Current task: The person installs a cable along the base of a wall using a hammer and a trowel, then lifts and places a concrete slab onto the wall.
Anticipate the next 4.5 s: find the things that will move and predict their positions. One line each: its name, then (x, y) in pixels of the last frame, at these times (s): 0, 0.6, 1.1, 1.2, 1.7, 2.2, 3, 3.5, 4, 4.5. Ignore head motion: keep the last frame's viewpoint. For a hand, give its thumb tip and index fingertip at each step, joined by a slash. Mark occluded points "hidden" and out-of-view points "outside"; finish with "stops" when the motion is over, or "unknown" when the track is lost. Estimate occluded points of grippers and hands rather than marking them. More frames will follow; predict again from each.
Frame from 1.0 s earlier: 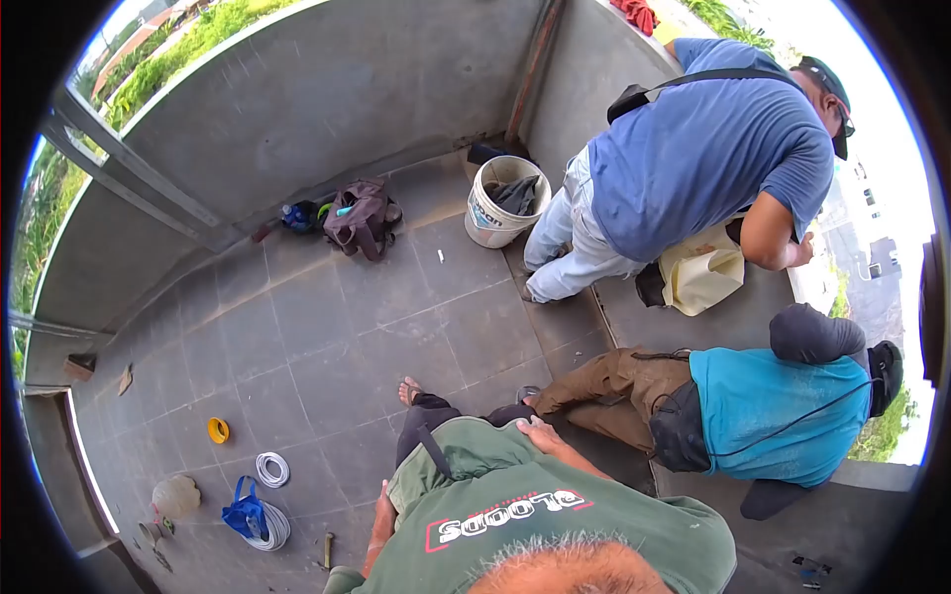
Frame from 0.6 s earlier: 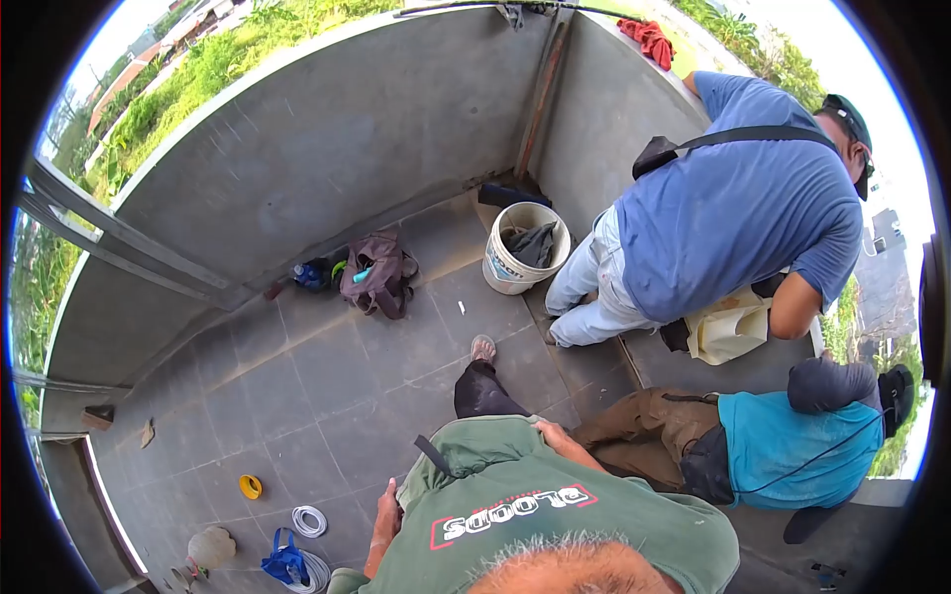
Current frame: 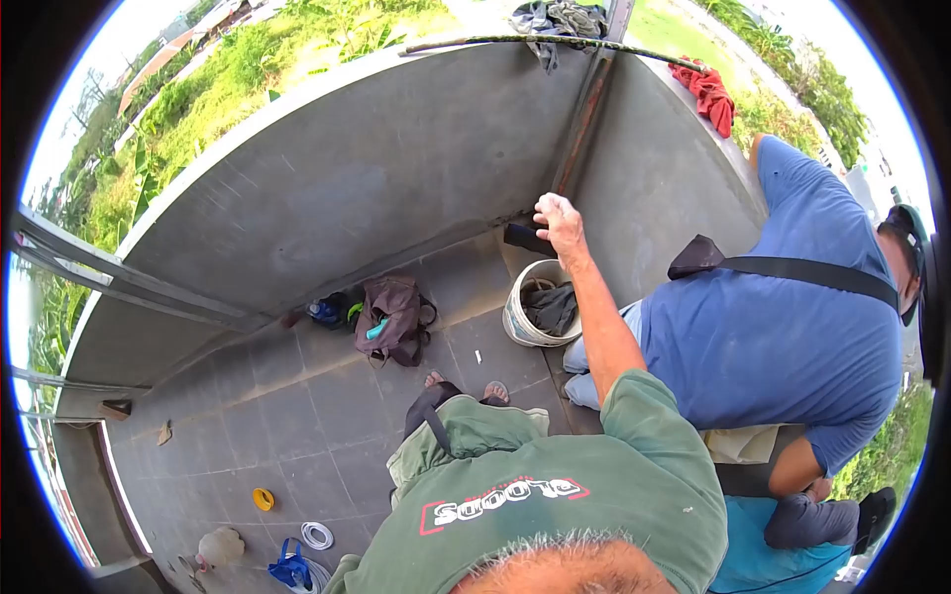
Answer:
mop with red cloth head: (572, 40) (567, 43) outside outside (183, 366) (183, 407) (167, 391) (186, 375) (191, 356) (186, 350)
left hand: (388, 474)/(395, 486) (354, 467)/(370, 474) (444, 523)/(464, 528) (446, 521)/(465, 523) (379, 545)/(396, 538) (378, 564)/(393, 555) (285, 500)/(301, 496) (191, 541)/(201, 542) (180, 493)/(190, 498) (137, 447)/(141, 452)
right hand: (543, 202)/(542, 201) (599, 30)/(592, 40) outside outside (148, 326)/(154, 324) (170, 397)/(170, 402) (154, 382)/(155, 382) (172, 360)/(175, 362) (188, 344)/(187, 345) (187, 338)/(188, 338)

